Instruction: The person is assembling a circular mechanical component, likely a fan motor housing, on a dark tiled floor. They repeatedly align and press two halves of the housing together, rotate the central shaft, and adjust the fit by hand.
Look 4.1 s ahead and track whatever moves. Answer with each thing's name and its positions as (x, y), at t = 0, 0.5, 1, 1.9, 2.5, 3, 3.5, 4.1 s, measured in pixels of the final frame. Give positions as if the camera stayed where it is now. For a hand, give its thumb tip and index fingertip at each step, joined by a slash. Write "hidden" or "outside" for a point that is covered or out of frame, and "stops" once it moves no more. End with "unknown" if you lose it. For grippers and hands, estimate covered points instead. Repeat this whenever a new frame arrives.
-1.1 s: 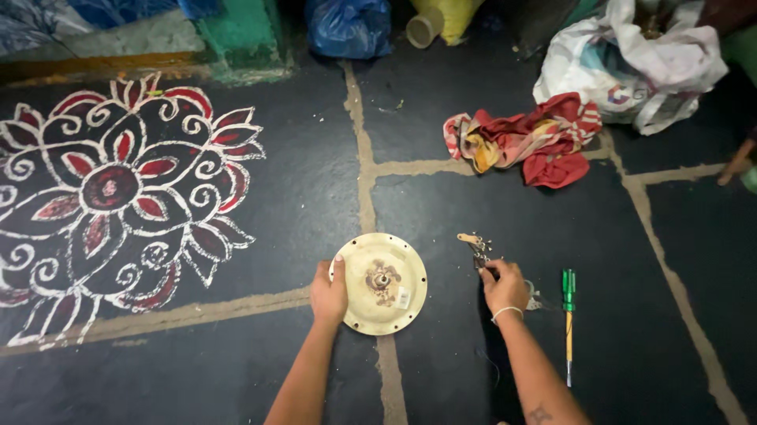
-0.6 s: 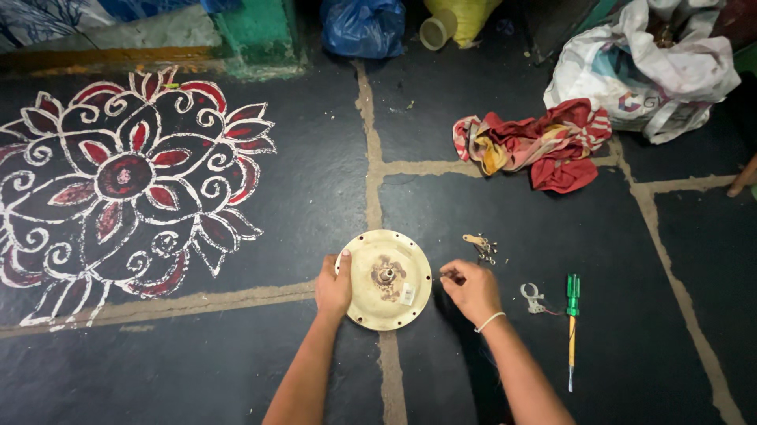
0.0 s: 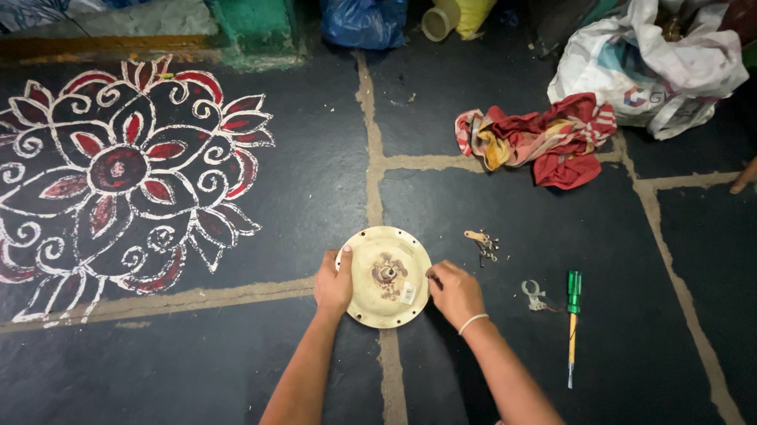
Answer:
cream round fan motor housing: (384, 276) (385, 276) (386, 275) (368, 272) (376, 279) (372, 275) (367, 278) (357, 284)
left hand: (348, 248)/(340, 252) (348, 249)/(341, 253) (346, 250)/(342, 254) (323, 250)/(319, 237) (380, 272)/(379, 239) (376, 290)/(377, 240) (361, 249)/(356, 240) (338, 241)/(329, 261)
right hand: (431, 279)/(432, 272) (436, 275)/(433, 270) (430, 275)/(433, 274) (387, 282)/(402, 263) (393, 281)/(404, 252) (392, 278)/(398, 250) (385, 275)/(392, 251) (398, 245)/(391, 263)

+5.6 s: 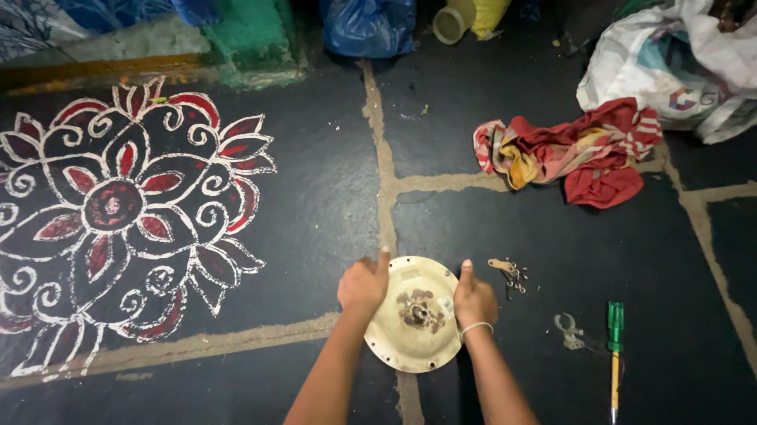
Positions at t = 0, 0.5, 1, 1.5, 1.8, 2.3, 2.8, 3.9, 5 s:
cream round fan motor housing: (415, 313) (413, 318) (414, 308) (417, 307) (419, 309) (421, 303) stops
small metal screw: hidden hidden hidden (497, 293) (474, 318) (473, 307) (470, 305) hidden hidden
left hand: (387, 251)/(378, 267) (376, 257)/(374, 267) (365, 270)/(361, 284) (413, 330)/(386, 272) (441, 341)/(406, 273) (447, 332)/(405, 269) (448, 332)/(405, 270) (447, 339)/(399, 281) (439, 352)/(408, 268)
right hand: (467, 263)/(460, 288) (458, 267)/(457, 286) (492, 283)/(505, 285) (498, 294)/(502, 289) (483, 321)/(484, 312) (478, 310)/(479, 305) (486, 308)/(477, 299) (507, 286)/(511, 274) (473, 322)/(473, 319)

